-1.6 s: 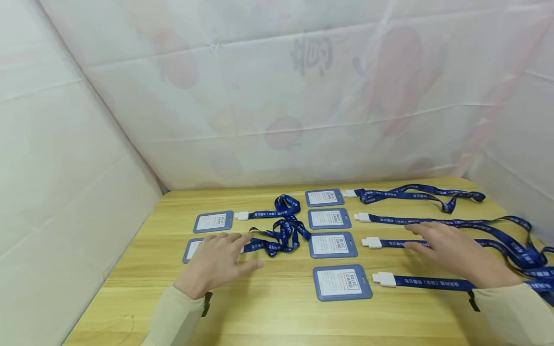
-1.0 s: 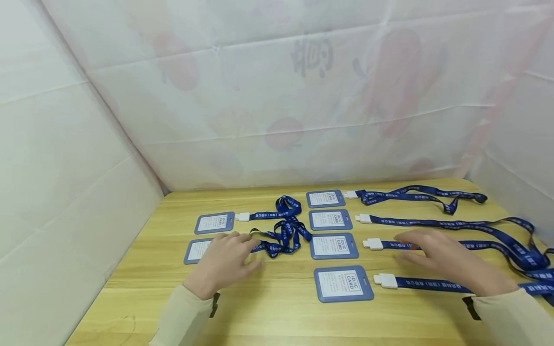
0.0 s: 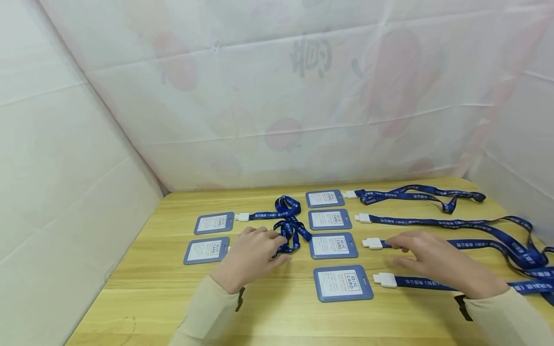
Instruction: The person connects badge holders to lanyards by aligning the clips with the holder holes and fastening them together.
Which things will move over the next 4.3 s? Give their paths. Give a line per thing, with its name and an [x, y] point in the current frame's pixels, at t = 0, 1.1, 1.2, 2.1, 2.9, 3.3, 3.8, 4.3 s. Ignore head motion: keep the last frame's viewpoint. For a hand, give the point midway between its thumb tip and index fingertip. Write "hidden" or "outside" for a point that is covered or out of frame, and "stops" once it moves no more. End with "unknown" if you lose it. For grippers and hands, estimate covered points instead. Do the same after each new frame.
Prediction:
blue lanyard with white clip: [446, 286] [446, 286] [446, 286] [446, 286] [489, 287] stops
left hand: [291, 254] [311, 272] [313, 274] [323, 281] [329, 288] [331, 291] stops
right hand: [395, 257] [390, 269] [388, 271] [384, 277] [385, 287] stops

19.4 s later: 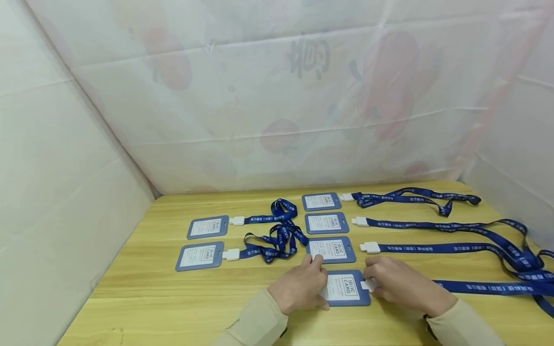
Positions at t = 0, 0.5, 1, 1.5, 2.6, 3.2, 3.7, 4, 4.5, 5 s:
left hand: [329, 301] [331, 300] [330, 301] [330, 301] [335, 273] [334, 265] [334, 260] [334, 258] [333, 254] [331, 252]
right hand: [373, 294] [374, 296] [376, 295] [376, 294] [373, 280] [371, 265] [372, 260] [372, 258] [372, 256] [371, 253]

